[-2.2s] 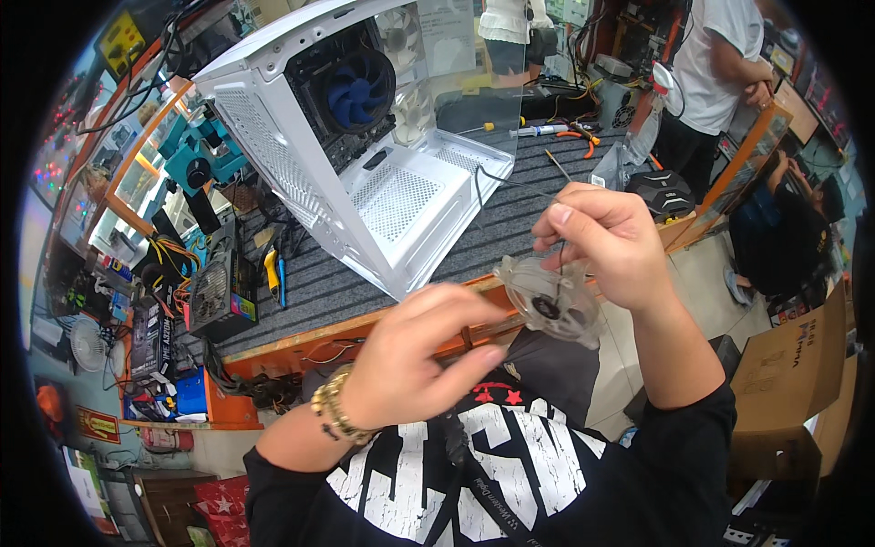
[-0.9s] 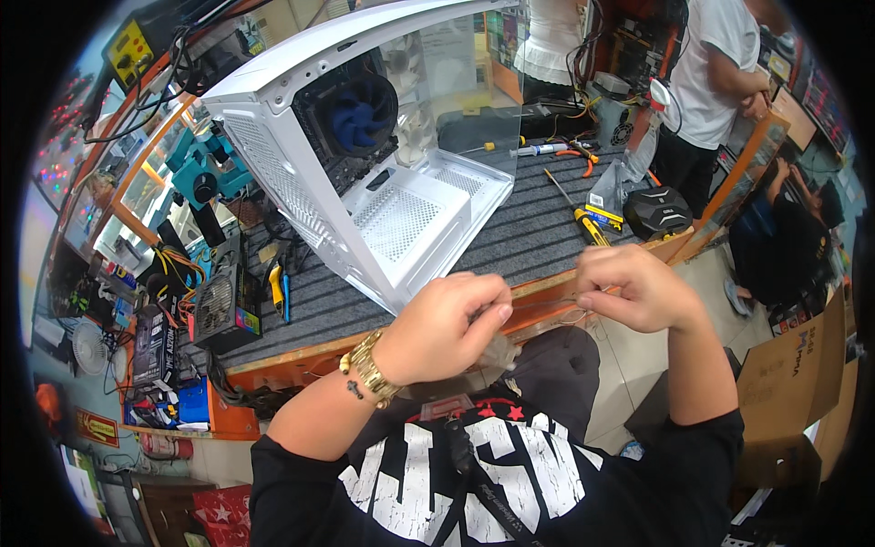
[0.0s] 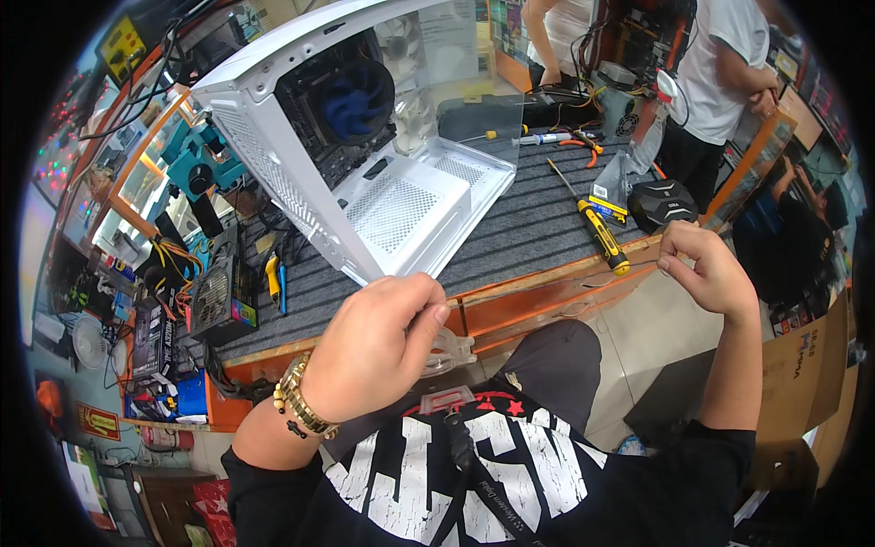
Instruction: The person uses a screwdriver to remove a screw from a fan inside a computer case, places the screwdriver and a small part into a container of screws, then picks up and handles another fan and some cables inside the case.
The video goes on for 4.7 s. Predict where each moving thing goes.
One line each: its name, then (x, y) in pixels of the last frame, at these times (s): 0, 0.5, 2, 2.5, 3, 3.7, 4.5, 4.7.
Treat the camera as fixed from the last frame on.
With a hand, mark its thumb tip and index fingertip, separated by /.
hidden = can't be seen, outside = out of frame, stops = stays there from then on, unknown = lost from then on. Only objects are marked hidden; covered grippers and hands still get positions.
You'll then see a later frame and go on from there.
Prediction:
clear plastic case fan with cable: (443, 353) (401, 360) (384, 199) (377, 208) (391, 215) (391, 215) (391, 215) hidden
yellow and black screwdriver: (593, 223) (593, 223) (593, 223) (593, 223) (592, 208) (504, 323) (442, 354) (421, 364)
left hand: (439, 311)/(431, 313) (394, 304)/(389, 308) (463, 229)/(445, 178) (427, 241)/(432, 205) (480, 296)/(477, 276) (449, 260)/(446, 249) (352, 281)/(357, 263) (328, 288)/(332, 269)
right hand: (662, 264)/(672, 261) (660, 235)/(665, 229) (434, 193)/(424, 160) (508, 161)/(499, 138) (592, 235)/(608, 222) (529, 361)/(507, 329) (493, 374)/(474, 346) (478, 381)/(458, 355)

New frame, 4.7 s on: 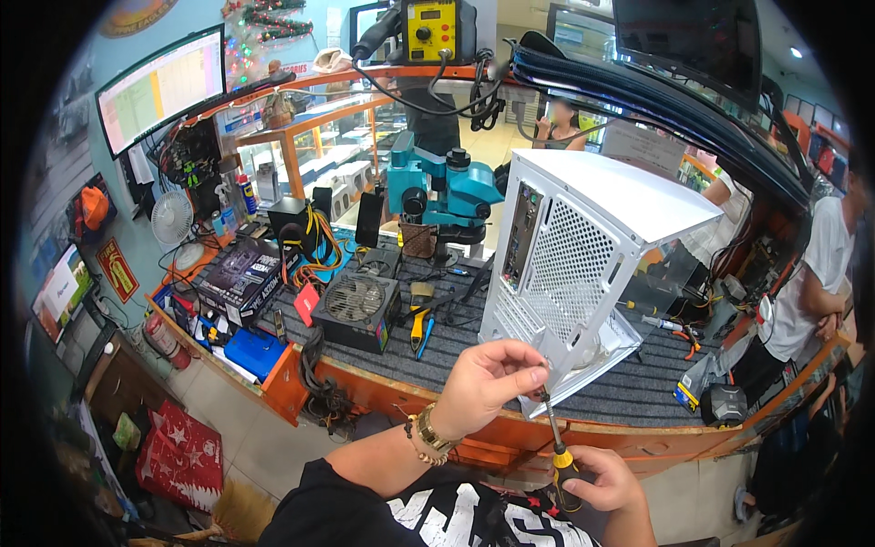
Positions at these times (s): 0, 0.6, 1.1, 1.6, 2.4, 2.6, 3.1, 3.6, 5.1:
clear plastic case fan with cable: hidden hidden hidden hidden (577, 340) (583, 340) (585, 347) (590, 275) (591, 263)
yellow and black screwdriver: (561, 453) (537, 444) (523, 439) (502, 422) (430, 349) (422, 343) (417, 347) (407, 333) (418, 287)
left hand: (533, 371)/(539, 359) (497, 358)/(517, 350) (479, 348)/(495, 341) (494, 479)/(508, 412) (409, 401)/(410, 376) (402, 399)/(403, 373) (399, 399)/(400, 371) (388, 390)/(385, 357) (399, 343)/(392, 300)
right hand: (564, 484)/(558, 460) (542, 478)/(536, 449) (528, 472)/(523, 444) (493, 460)/(501, 417) (597, 333)/(600, 352) (607, 314)/(616, 329) (604, 341)/(571, 292) (649, 323)/(597, 265) (652, 297)/(595, 239)

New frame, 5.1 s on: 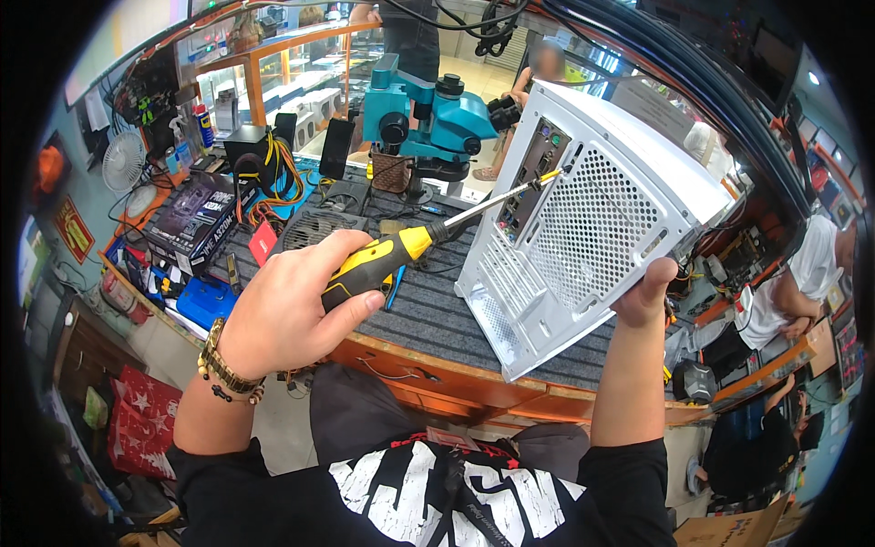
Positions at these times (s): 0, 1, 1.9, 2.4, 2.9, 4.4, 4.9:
yellow and black screwdriver: (417, 241) (421, 239) (431, 179) (436, 180) (437, 180) (445, 187) (435, 178)
left hand: (375, 303)/(366, 248) (378, 303)/(380, 249) (334, 238)/(333, 161) (339, 232)/(342, 159) (335, 231)/(334, 154) (364, 248)/(344, 189) (357, 220)/(335, 162)
right hand: (671, 276)/(607, 197) (677, 267)/(604, 191) (671, 263)/(600, 192) (671, 264)/(600, 194) (682, 264)/(601, 183) (699, 245)/(616, 172) (696, 242)/(613, 170)

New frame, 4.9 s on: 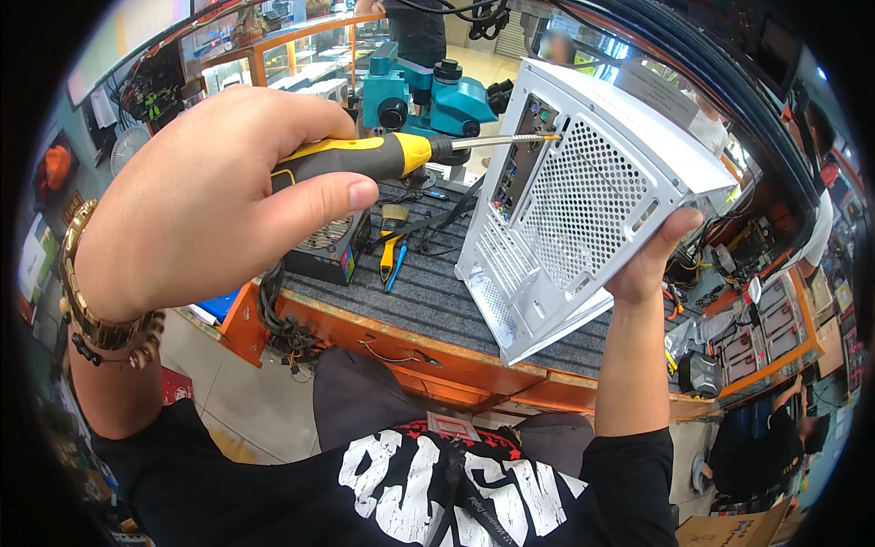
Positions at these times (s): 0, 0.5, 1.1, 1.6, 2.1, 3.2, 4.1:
yellow and black screwdriver: (417, 152) (291, 237) (375, 334) (398, 357) (440, 370) hidden (471, 407)
left hand: (341, 192)/(323, 140) (242, 295)/(231, 242) (322, 378)/(335, 309) (354, 399)/(364, 335) (408, 404)/(415, 354) unknown
right hand: (697, 222)/(612, 150) (640, 223)/(621, 233) (544, 330)/(548, 305) (556, 354)/(555, 337) (607, 338)/(605, 324) (607, 337)/(613, 330) (619, 363)/(623, 356)

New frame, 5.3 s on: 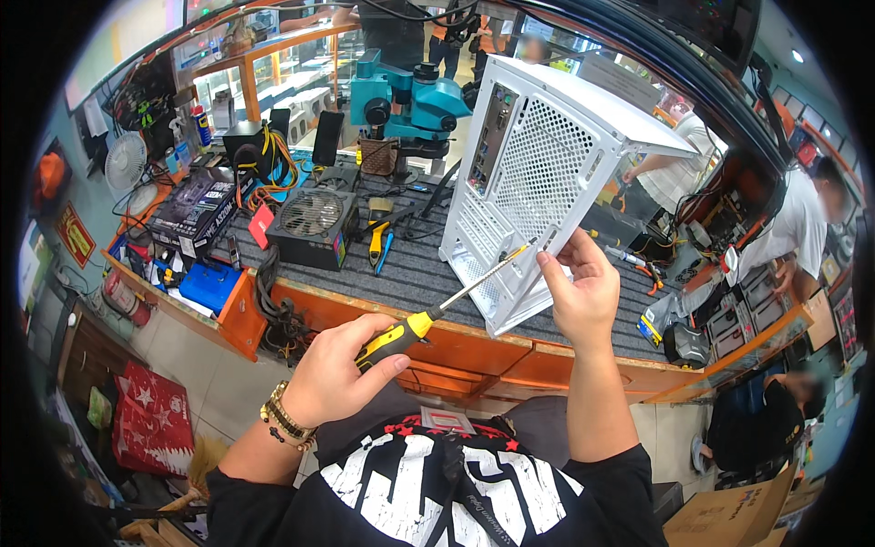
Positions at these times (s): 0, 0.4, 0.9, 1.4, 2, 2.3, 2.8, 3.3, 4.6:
yellow and black screwdriver: (422, 323) (429, 323) (430, 312) (436, 306) (434, 302) (432, 297) (434, 297) (415, 307) (399, 337)
left hand: (405, 363)/(393, 326) (411, 363)/(403, 324) (397, 351)/(391, 328) (401, 341)/(375, 344) (397, 321)/(375, 353) (391, 318)/(370, 347) (395, 319)/(369, 350) (371, 326)/(370, 347) (358, 369)/(371, 346)
right hand: (541, 254)/(552, 222) (539, 256)/(551, 221) (540, 254)/(550, 221) (538, 254)/(547, 220) (537, 255)/(546, 221) (535, 255)/(548, 220) (535, 256)/(547, 220) (562, 271)/(577, 244) (560, 282)/(553, 272)

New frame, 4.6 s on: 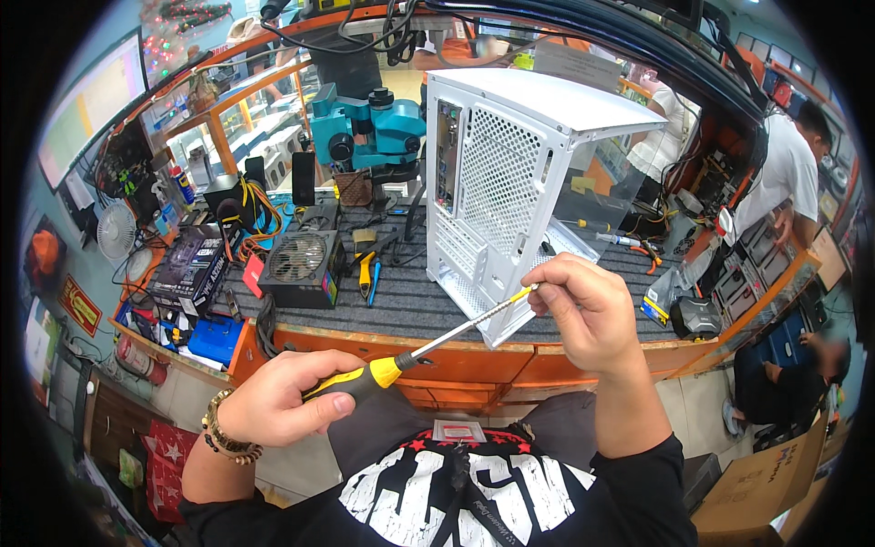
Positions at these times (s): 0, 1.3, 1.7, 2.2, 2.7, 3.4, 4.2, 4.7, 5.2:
yellow and black screwdriver: (388, 369) (345, 279) (354, 266) (363, 280) (355, 251) (360, 256) (361, 253) (345, 291) (368, 322)
left hand: (352, 405)/(364, 381) (321, 310)/(320, 288) (332, 297)/(327, 280) (345, 316)/(334, 295) (324, 289)/(314, 260) (331, 282)/(321, 282) (335, 281)/(314, 284) (310, 333)/(309, 286) (318, 359)/(325, 306)
right hand: (539, 289)/(530, 281) (505, 255)/(509, 194) (504, 250)/(502, 204) (503, 248)/(504, 203) (503, 245)/(501, 205) (505, 247)/(502, 203) (505, 248)/(503, 204) (558, 247)/(560, 236) (509, 293)/(506, 287)

